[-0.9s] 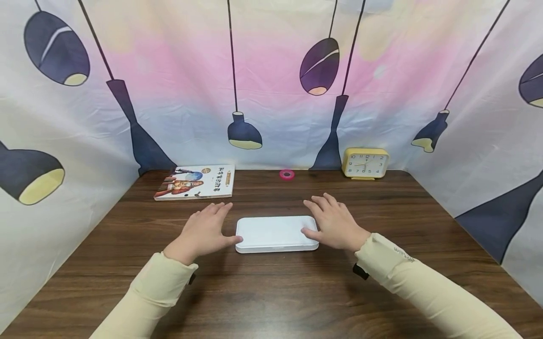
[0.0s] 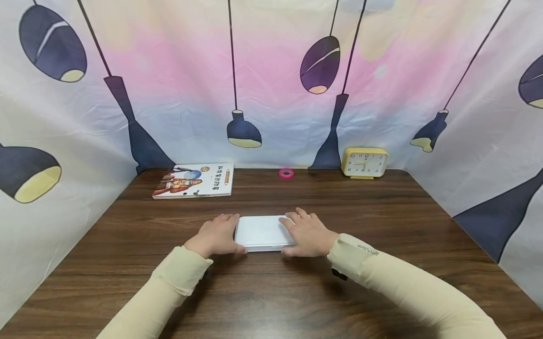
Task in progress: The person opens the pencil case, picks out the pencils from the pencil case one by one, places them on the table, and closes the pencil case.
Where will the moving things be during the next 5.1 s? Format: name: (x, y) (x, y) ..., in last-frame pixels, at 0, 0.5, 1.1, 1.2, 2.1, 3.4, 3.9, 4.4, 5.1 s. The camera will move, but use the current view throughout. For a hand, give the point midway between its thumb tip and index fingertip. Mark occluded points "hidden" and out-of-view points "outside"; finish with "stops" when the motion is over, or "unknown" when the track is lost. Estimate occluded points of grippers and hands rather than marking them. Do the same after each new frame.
left hand: (235, 232) (236, 233) (236, 236) (237, 235) (237, 237) (237, 237) (237, 237) (232, 239) (230, 246)
right hand: (274, 235) (269, 237) (268, 235) (269, 236) (269, 240) (271, 239) (274, 239) (277, 234) (275, 220)

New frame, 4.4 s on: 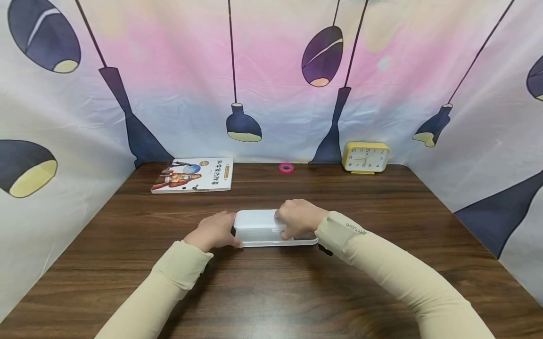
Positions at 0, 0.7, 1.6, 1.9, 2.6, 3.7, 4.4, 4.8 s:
right hand: (278, 231) (275, 217) (276, 191) (277, 187) (276, 189) (275, 196) (275, 207) (273, 220)

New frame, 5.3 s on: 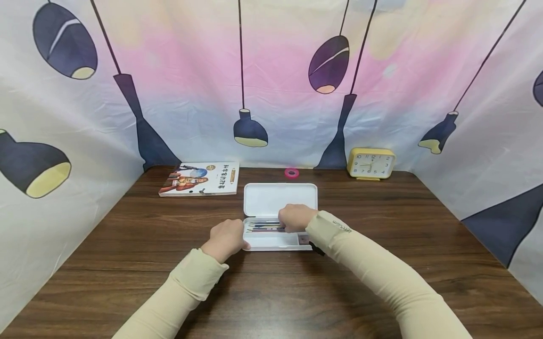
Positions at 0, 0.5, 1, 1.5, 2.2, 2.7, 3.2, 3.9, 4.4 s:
dark blue pencil: (278, 224) (278, 223) (290, 221) (301, 219) (314, 216) (323, 215) (333, 213) (343, 215) (353, 217)
right hand: (281, 230) (283, 229) (288, 224) (299, 223) (314, 219) (326, 217) (336, 218) (345, 218) (354, 219)

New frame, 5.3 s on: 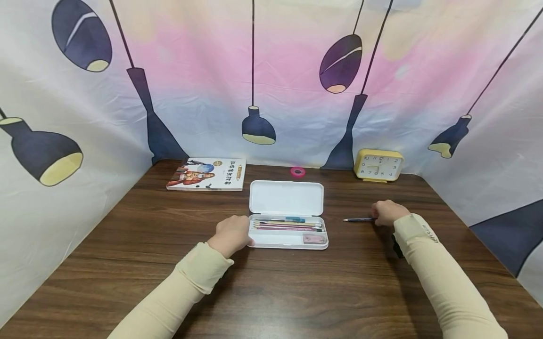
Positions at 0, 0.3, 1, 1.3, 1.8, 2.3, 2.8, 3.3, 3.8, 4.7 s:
right hand: (370, 221) (372, 222) (368, 218) (360, 216) (344, 214) (332, 214) (320, 218) (304, 221) (299, 220) (292, 224)

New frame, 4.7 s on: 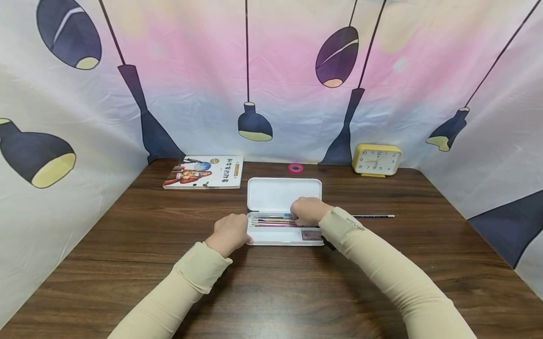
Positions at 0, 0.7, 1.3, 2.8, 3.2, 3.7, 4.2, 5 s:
yellow pencil: (284, 221) (286, 220) (293, 218) (330, 213) (338, 213) (347, 216) (357, 218) (368, 219)
right hand: (291, 222) (292, 221) (294, 217) (333, 215) (340, 218) (349, 220) (359, 221) (370, 222)

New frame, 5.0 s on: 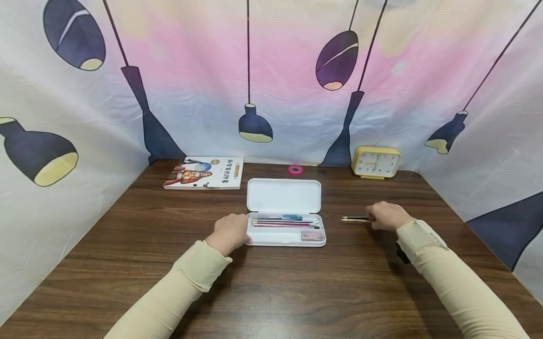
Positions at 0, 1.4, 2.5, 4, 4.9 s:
yellow pencil: (367, 220) (367, 224) (354, 223) stops
right hand: (368, 223) (368, 224) (355, 216) (340, 217) (327, 220)

